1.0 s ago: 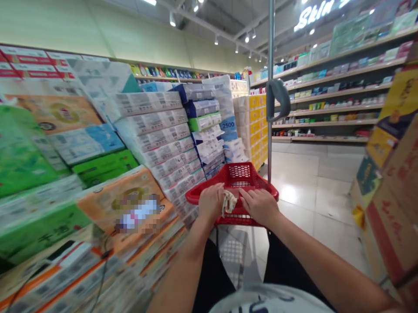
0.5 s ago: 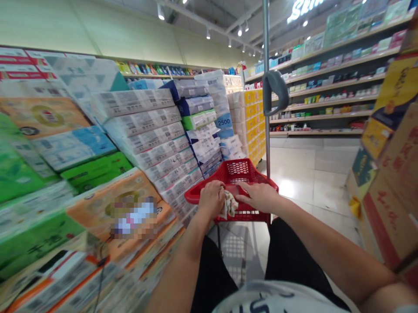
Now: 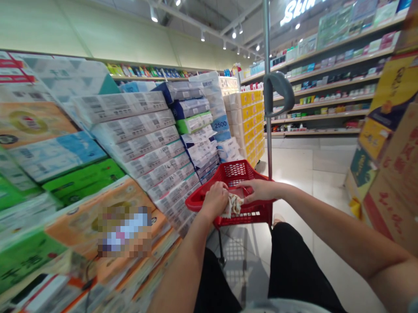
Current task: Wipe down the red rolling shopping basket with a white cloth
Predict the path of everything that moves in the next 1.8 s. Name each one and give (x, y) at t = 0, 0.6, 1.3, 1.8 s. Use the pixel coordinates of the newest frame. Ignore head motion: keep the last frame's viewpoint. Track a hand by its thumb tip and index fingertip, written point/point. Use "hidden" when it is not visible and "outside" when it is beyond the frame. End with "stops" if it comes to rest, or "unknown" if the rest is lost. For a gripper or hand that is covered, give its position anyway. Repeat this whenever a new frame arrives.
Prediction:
left hand: (224, 190)/(229, 193) (222, 197)/(226, 191) (224, 198)/(225, 187) (222, 201)/(225, 192)
right hand: (242, 205)/(234, 187) (243, 194)/(238, 184) stops

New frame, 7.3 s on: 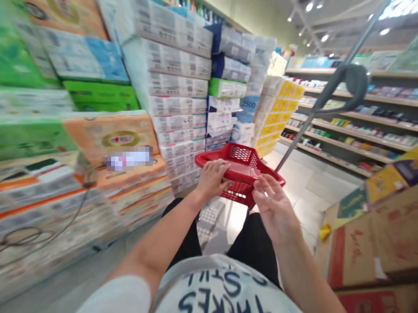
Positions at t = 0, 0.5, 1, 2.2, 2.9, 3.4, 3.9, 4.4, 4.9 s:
red rolling shopping basket: (240, 175) (241, 166) (241, 167) (243, 167) (245, 166) (243, 168) (243, 168) (242, 170) (242, 172)
white cloth: hidden hidden (223, 181) (228, 180) (244, 177) (240, 172) (243, 173) (246, 178) (244, 179)
left hand: (232, 182)/(231, 165) (231, 180)/(231, 164) (221, 170)/(224, 157) (227, 152)/(227, 153) (234, 167)/(238, 161) (234, 167)/(237, 161) (234, 166)/(237, 161) (232, 168)/(237, 163) (229, 168)/(234, 164)
right hand: (259, 189)/(263, 177) (253, 191)/(261, 174) (262, 174)/(259, 176) (232, 171)/(229, 163) (246, 174)/(242, 166) (243, 169)/(241, 164) (247, 168)/(245, 162) (251, 171)/(250, 169) (247, 175)/(248, 171)

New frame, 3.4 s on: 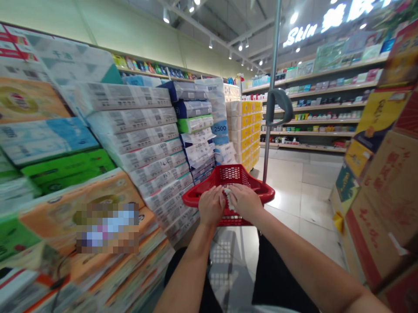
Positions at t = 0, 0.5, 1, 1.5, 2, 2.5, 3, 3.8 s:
white cloth: (229, 198) (232, 199) (237, 203) (235, 205) (236, 202) (237, 200) (230, 202) (226, 201)
right hand: (231, 195)/(228, 190) (234, 193)/(231, 187) (239, 195)/(238, 192) (236, 200)/(237, 194) (237, 195)/(240, 196) (236, 196)/(238, 194) (232, 203)/(228, 192) (227, 204)/(223, 193)

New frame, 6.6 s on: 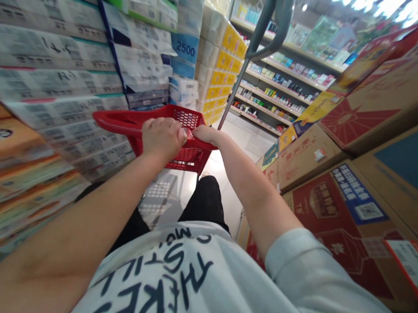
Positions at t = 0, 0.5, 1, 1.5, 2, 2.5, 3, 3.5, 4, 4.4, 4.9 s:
red rolling shopping basket: (175, 137) (176, 139) (176, 144) (189, 136) stops
white cloth: (185, 135) (190, 134) (183, 140) (194, 127) (193, 127) (192, 126) (192, 129) (193, 128) hidden hidden hidden
left hand: (182, 127)/(178, 125) (186, 130)/(185, 130) (179, 135)/(182, 133) (190, 122)/(192, 119) (187, 118)/(187, 121) (188, 120)/(189, 119) (190, 122)/(187, 124) (190, 122)/(188, 121) (188, 121)/(188, 120) (186, 120)/(185, 120) (184, 137)/(191, 128)

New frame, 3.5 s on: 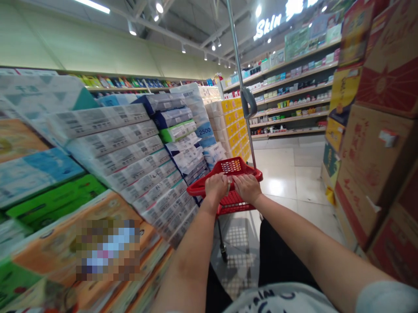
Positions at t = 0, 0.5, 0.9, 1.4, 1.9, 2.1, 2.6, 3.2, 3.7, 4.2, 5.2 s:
white cloth: (230, 181) hidden hidden hidden (218, 193) (224, 191) (216, 193) (218, 190) (225, 190) (223, 191) (221, 192)
left hand: (226, 178)/(225, 177) (224, 178)/(224, 176) (222, 178)/(223, 177) (227, 192)/(229, 182) (219, 186)/(218, 180) (222, 187)/(222, 180) (214, 187)/(213, 181) (215, 183)/(212, 178) (220, 186)/(218, 179) stops

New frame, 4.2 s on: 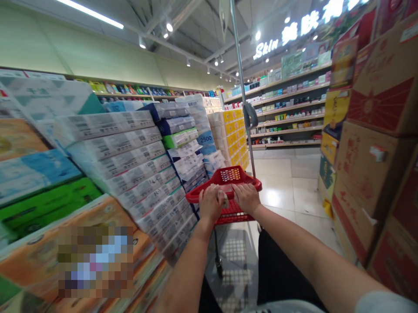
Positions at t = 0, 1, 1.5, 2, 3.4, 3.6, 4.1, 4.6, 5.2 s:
red rolling shopping basket: (229, 195) (230, 198) (229, 202) stops
white cloth: (224, 199) (222, 200) (223, 201) (222, 201) hidden (224, 203) (217, 201) (227, 201) (207, 201)
left hand: (221, 193)/(220, 187) (220, 195)/(219, 189) (221, 197)/(219, 191) (220, 197)/(217, 192) (215, 193)/(217, 188) (218, 195)/(220, 190) (216, 192)/(217, 187) (221, 190)/(222, 190) (202, 191)/(205, 189)

